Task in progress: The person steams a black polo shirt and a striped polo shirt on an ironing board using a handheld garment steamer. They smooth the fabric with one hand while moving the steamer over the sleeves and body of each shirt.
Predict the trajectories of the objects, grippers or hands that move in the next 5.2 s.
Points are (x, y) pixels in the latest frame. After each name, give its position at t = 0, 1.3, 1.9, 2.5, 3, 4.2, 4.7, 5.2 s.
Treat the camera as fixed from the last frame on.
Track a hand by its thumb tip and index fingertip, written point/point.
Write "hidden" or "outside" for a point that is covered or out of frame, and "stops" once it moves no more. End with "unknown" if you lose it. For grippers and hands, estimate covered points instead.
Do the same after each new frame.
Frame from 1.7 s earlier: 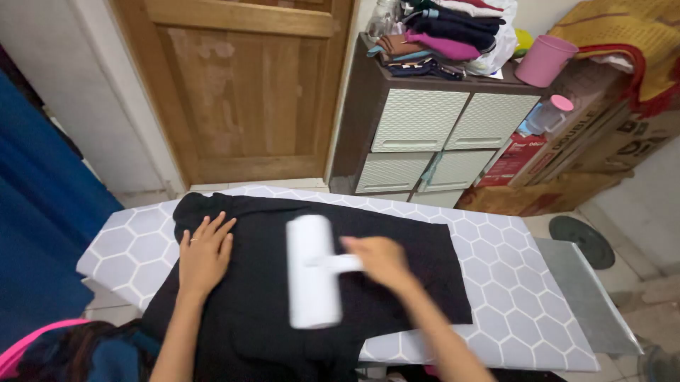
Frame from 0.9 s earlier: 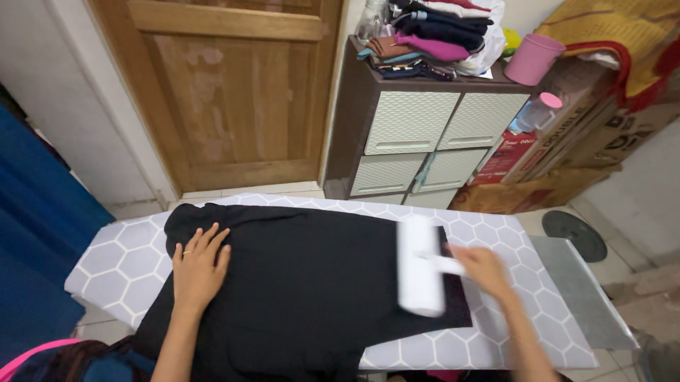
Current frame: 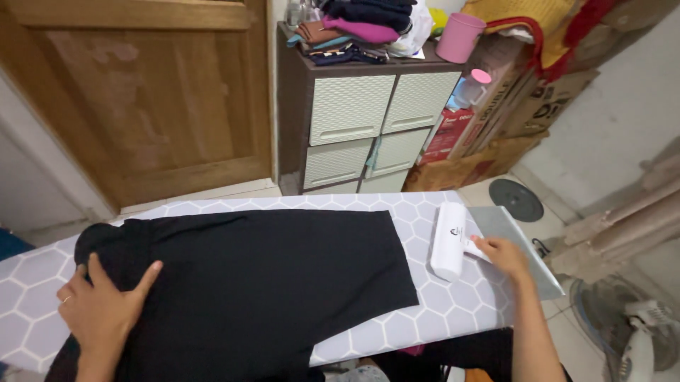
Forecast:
white handheld steamer / lint roller: (453, 242) (460, 237) (460, 237) (460, 237) (460, 237) (454, 243) (297, 261) (380, 260)
black garment: (234, 292) (304, 163) (258, 236) (261, 256) (276, 285) (255, 288) (259, 289) (263, 288)
left hand: (158, 269)/(89, 260) (276, 40)/(294, 17) (136, 229)/(143, 220) (155, 305)/(122, 275) (162, 296)/(127, 250) (150, 282)/(122, 267) (179, 289)/(132, 282) (159, 295)/(135, 291)
right hand: (470, 239)/(476, 241) (427, 186)/(427, 187) (399, 217)/(397, 212) (406, 261)/(399, 253) (409, 244)/(401, 239) (482, 232)/(486, 236) (324, 237)/(328, 244) (390, 245)/(396, 250)

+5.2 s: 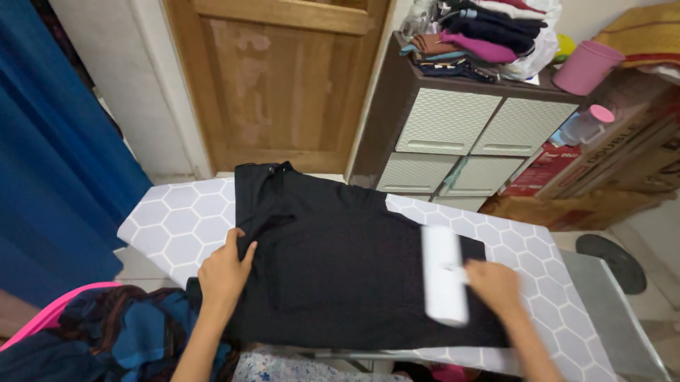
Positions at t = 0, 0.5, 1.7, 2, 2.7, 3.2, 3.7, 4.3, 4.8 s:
white handheld steamer / lint roller: (447, 275) (321, 253) (315, 285) (494, 300) (285, 255) (494, 262) (301, 284) (485, 275) (309, 254)
black garment: (335, 265) (347, 269) (348, 269) (336, 271) (340, 271) (338, 265) (345, 268) (333, 267) (336, 268)
left hand: (255, 243)/(239, 235) (257, 244)/(241, 236) (247, 244)/(233, 233) (246, 246)/(232, 235) (241, 246)/(228, 235) stops
right hand: (462, 263)/(465, 270) (344, 234)/(346, 235) (339, 262)/(344, 264) (509, 290)/(512, 293) (304, 236)/(315, 240) (506, 254)/(518, 266) (322, 259)/(336, 266) (499, 265)/(514, 280) (329, 237)/(341, 241)

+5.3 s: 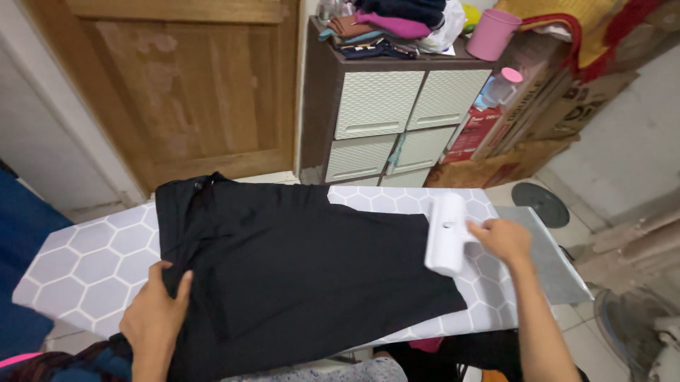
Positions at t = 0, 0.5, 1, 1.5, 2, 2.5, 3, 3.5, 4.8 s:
white handheld steamer / lint roller: (448, 233) (302, 290) (476, 235) (487, 229) (487, 229) (487, 229) (487, 229) (482, 232) (399, 240)
black garment: (282, 274) (285, 262) (244, 276) (244, 266) (208, 260) (208, 265) (247, 257) (265, 267) (265, 267)
left hand: (192, 272)/(165, 264) (200, 264)/(166, 255) (143, 295)/(96, 282) (336, 240)/(331, 211) (301, 331)/(298, 331) (314, 303)/(301, 272) (309, 323)/(318, 288) (270, 294)/(264, 289) (186, 226)/(153, 226)
right hand: (464, 225)/(478, 235) (319, 266)/(336, 266) (495, 234)/(500, 240) (373, 210)/(375, 194) (384, 214)/(382, 207) (336, 207)/(355, 196) (414, 233)/(423, 231) (486, 239)/(500, 236) (421, 246)/(416, 237)

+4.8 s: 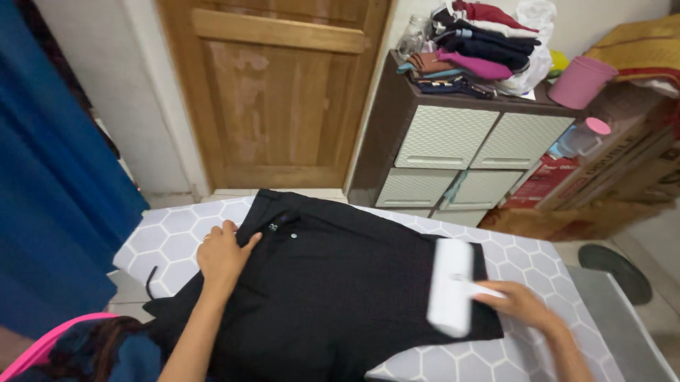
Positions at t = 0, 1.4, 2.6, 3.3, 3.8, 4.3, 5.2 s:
white handheld steamer / lint roller: (455, 286) (396, 239) (341, 270) (403, 277) (415, 294) (432, 262) (489, 263)
left hand: (259, 235)/(233, 231) (311, 231)/(315, 220) (314, 233)/(317, 213) (315, 256)/(318, 237) (288, 264)/(293, 241) (299, 251)/(297, 233) (305, 229)/(305, 212)
right hand: (478, 298)/(473, 287) (419, 231)/(427, 237) (366, 260)/(379, 267) (430, 268)/(439, 277) (438, 290)/(445, 296) (459, 255)/(474, 267) (514, 263)/(530, 273)

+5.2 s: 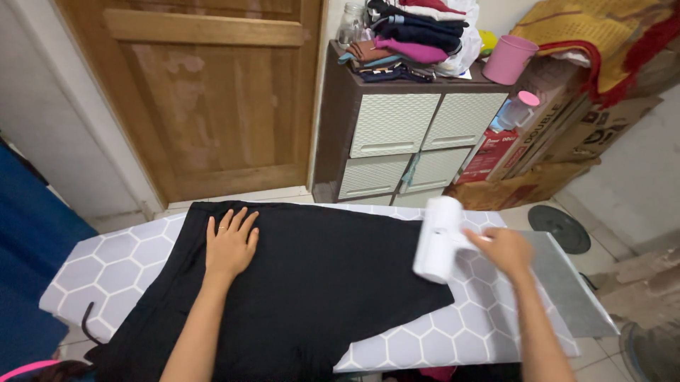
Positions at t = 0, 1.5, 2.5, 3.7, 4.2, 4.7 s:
white handheld steamer / lint roller: (441, 240) (320, 240) (351, 280) (530, 289) stops
black garment: (278, 289) (278, 289) (278, 289) outside outside outside
left hand: (256, 230)/(255, 212) (251, 230)/(255, 213) (261, 234)/(255, 214) (491, 374)/(491, 324) outside outside
right hand: (463, 237)/(478, 244) (345, 230)/(357, 239) (376, 271)/(386, 275) (451, 358)/(464, 312) outside outside

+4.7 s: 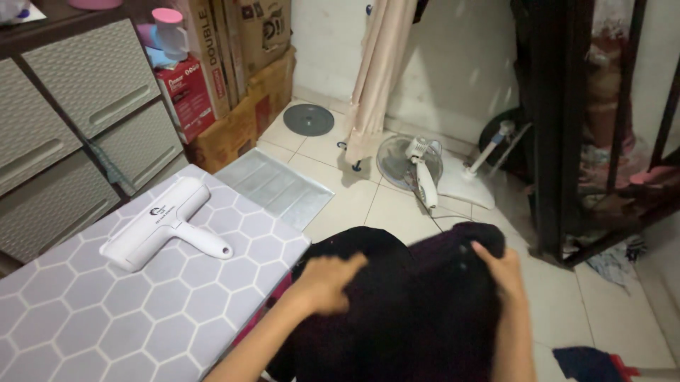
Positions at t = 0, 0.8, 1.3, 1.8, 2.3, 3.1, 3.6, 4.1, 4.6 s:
black garment: (409, 313) (344, 297) hidden hidden hidden hidden hidden hidden hidden
left hand: (342, 297)/(361, 261) outside/(126, 362) outside outside outside unknown
right hand: (474, 247)/(479, 241) (208, 366)/(186, 338) outside outside outside outside outside (22, 191)/(33, 166) (116, 174)/(127, 157)

